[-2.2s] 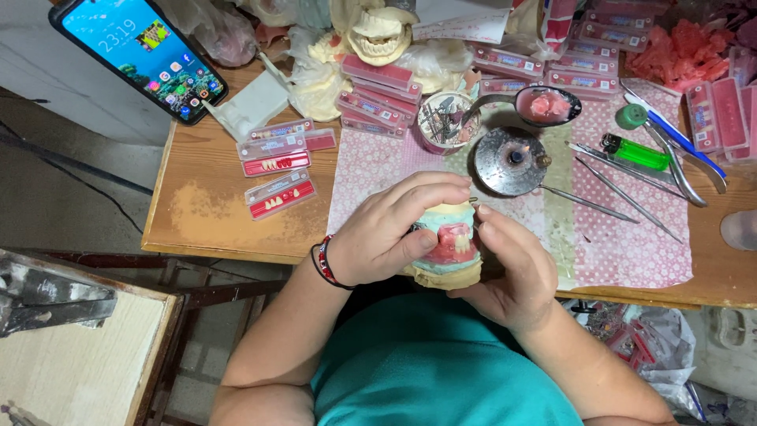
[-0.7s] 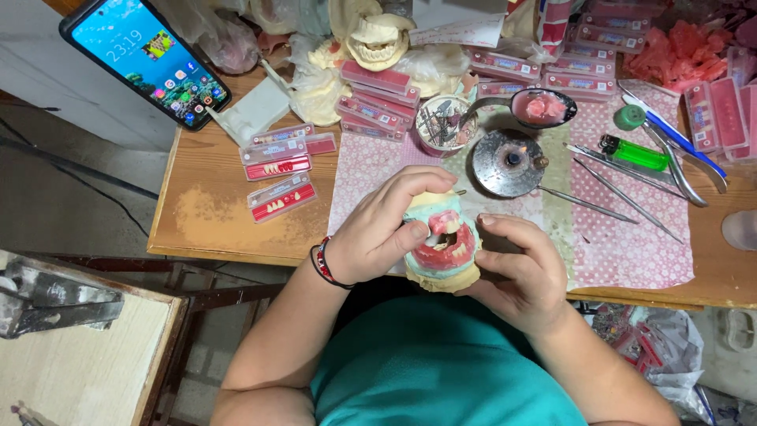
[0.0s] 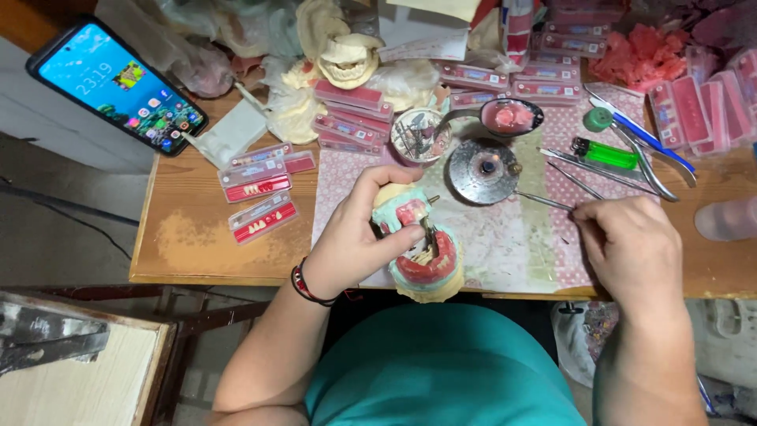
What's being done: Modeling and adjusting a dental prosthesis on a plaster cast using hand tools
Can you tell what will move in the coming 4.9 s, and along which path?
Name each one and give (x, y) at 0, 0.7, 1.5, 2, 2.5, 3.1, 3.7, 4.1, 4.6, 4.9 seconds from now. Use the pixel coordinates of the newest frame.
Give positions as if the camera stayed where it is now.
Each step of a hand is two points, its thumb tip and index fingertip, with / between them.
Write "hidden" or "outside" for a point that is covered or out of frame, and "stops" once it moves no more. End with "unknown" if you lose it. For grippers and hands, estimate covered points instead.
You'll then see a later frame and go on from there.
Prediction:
dental articulator with plaster casts and wax dentures: (420, 243) (413, 236) (436, 225) (432, 226) (430, 227) (431, 229) (430, 232) (430, 235) stops
metal wax knife: (561, 206) (609, 185) (584, 173) (588, 145) (589, 146) (580, 168) (563, 165) (557, 166) (488, 198) (469, 219)
left hand: (419, 231)/(407, 181) (398, 188)/(400, 162) (412, 196)/(404, 165) (408, 203)/(402, 166) (402, 204)/(397, 171) (402, 206)/(397, 171) (409, 225)/(398, 163) (408, 224)/(406, 180) (406, 229)/(407, 181) (405, 230)/(407, 181)
right hand: (582, 215)/(581, 219) (580, 211)/(590, 188) (597, 168)/(575, 166) (603, 138)/(584, 138) (607, 147)/(586, 139) (588, 166)/(570, 162) (586, 165)/(568, 162) (585, 168)/(566, 163) (530, 194)/(510, 197) (506, 221)/(488, 214)

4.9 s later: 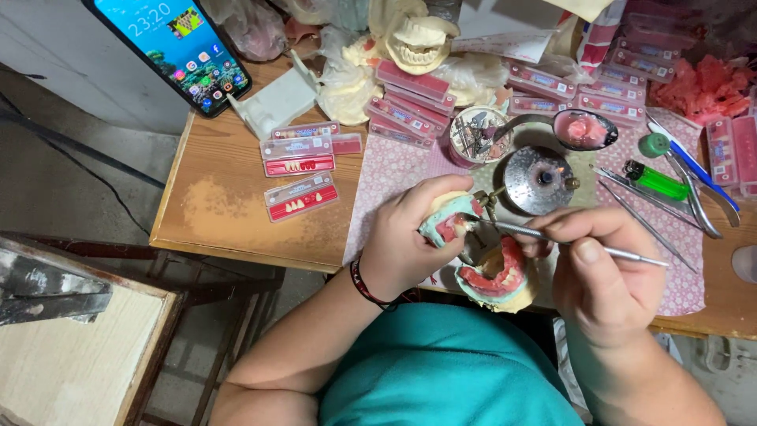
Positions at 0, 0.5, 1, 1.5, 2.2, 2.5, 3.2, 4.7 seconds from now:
dental articulator with plaster casts and wax dentures: (478, 246) (478, 247) (478, 248) (476, 248) (474, 248) (476, 248) (469, 245) (493, 260)
metal wax knife: (565, 241) (558, 256) (571, 253) (554, 264) (540, 281) (573, 276) (595, 235) (549, 241)
left hand: (453, 236)/(467, 186) (451, 238)/(468, 186) (454, 236)/(467, 187) (452, 237)/(467, 186) (455, 237)/(466, 185) (454, 238)/(466, 183) (455, 210)/(470, 171) (495, 211)/(495, 210)
right hand: (582, 245)/(557, 234) (572, 268)/(545, 251) (593, 266)/(562, 242) (565, 274)/(532, 250) (545, 292)/(523, 270) (586, 293)/(557, 268) (584, 249)/(569, 232) (494, 324)/(535, 267)

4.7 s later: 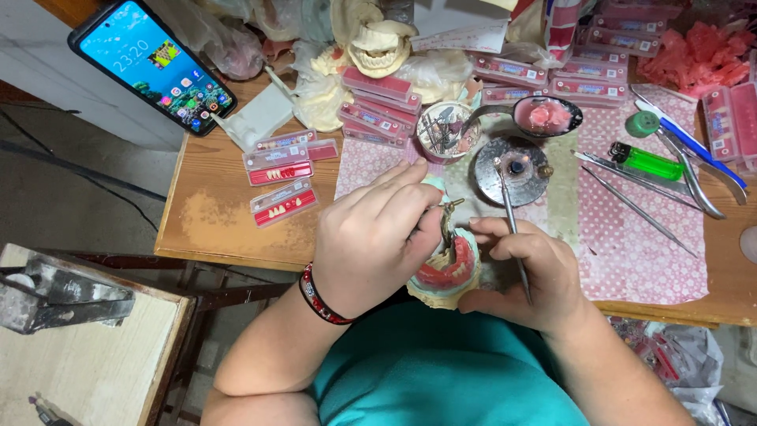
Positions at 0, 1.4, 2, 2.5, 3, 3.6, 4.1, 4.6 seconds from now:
dental articulator with plaster casts and wax dentures: (447, 251) (448, 253) (434, 240) stops
metal wax knife: (513, 230) (517, 231) (562, 211) (572, 212) stops
left hand: (435, 203)/(433, 201) (427, 202)/(431, 207) (395, 210)/(382, 201) (395, 217)/(383, 209) stops
right hand: (462, 315)/(499, 256) (474, 311)/(499, 251) (559, 207)/(559, 183) (581, 210)/(564, 200) (574, 211)/(559, 206) stops

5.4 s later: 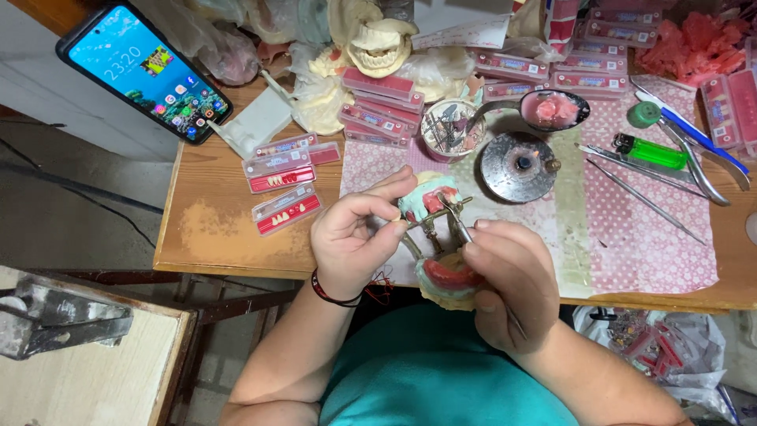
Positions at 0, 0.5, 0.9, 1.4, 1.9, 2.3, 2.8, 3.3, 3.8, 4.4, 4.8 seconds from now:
metal wax knife: (483, 263) (479, 264) (481, 264) (505, 260) (493, 263) (489, 264) (491, 267) (654, 149) (630, 153) (623, 148) (633, 151)
right hand: (487, 300)/(471, 252) (485, 302)/(468, 255) (489, 304)/(470, 257) (518, 287)/(490, 242) (501, 286)/(478, 245) (494, 286)/(471, 247) (492, 282)/(469, 251) (675, 139)/(654, 138) (649, 143)/(623, 140) (646, 140)/(618, 133) (648, 144)/(628, 135)

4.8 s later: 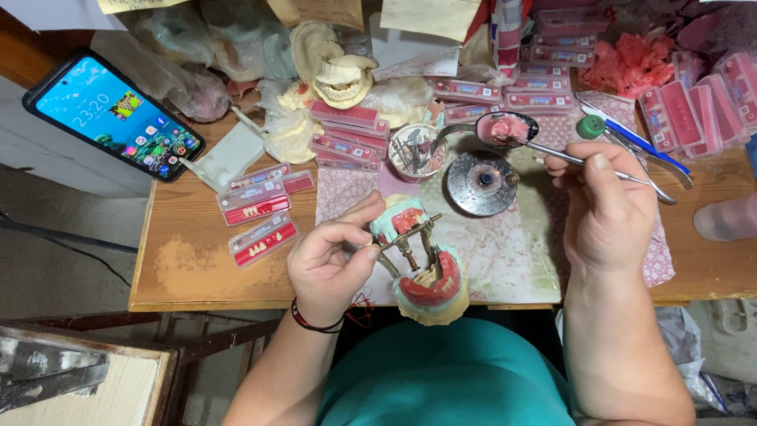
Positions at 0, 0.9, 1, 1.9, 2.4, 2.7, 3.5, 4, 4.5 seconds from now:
metal wax knife: (582, 162) (585, 169) (587, 169) (568, 160) (558, 182) (558, 197) (504, 241) (513, 224) (498, 229)
right hand: (593, 155)/(576, 148) (589, 163)/(581, 156) (592, 164)/(585, 156) (592, 158)/(570, 151) (585, 183)/(567, 177) (575, 195)/(554, 190) (520, 249)/(502, 235) (541, 216)/(522, 224) (522, 225)/(500, 222)

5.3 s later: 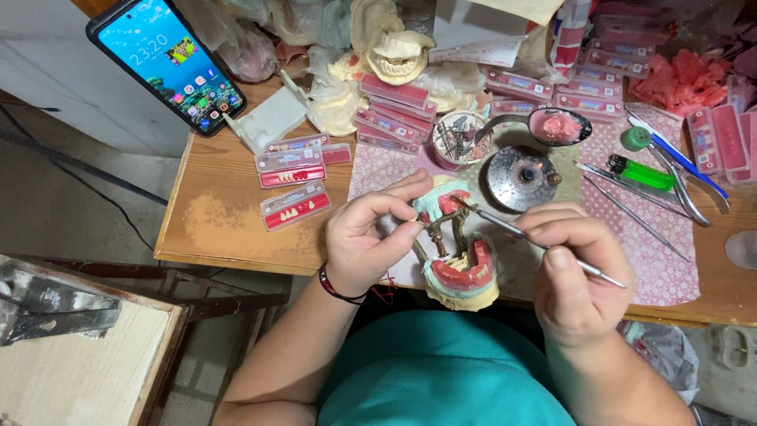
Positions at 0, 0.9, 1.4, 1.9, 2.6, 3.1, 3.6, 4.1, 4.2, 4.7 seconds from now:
metal wax knife: (538, 241) (541, 225) (540, 238) (537, 245) (649, 172) (638, 176) (634, 171) (600, 209) (565, 218) (554, 226)
right hand: (556, 254)/(539, 238) (567, 225)/(547, 220) (570, 244)/(548, 235) (564, 255)/(538, 242) (677, 167)/(654, 166) (656, 170)/(639, 168) (662, 168)/(640, 163) (631, 202)/(602, 200) (600, 217)/(572, 212) (580, 237)/(560, 226)

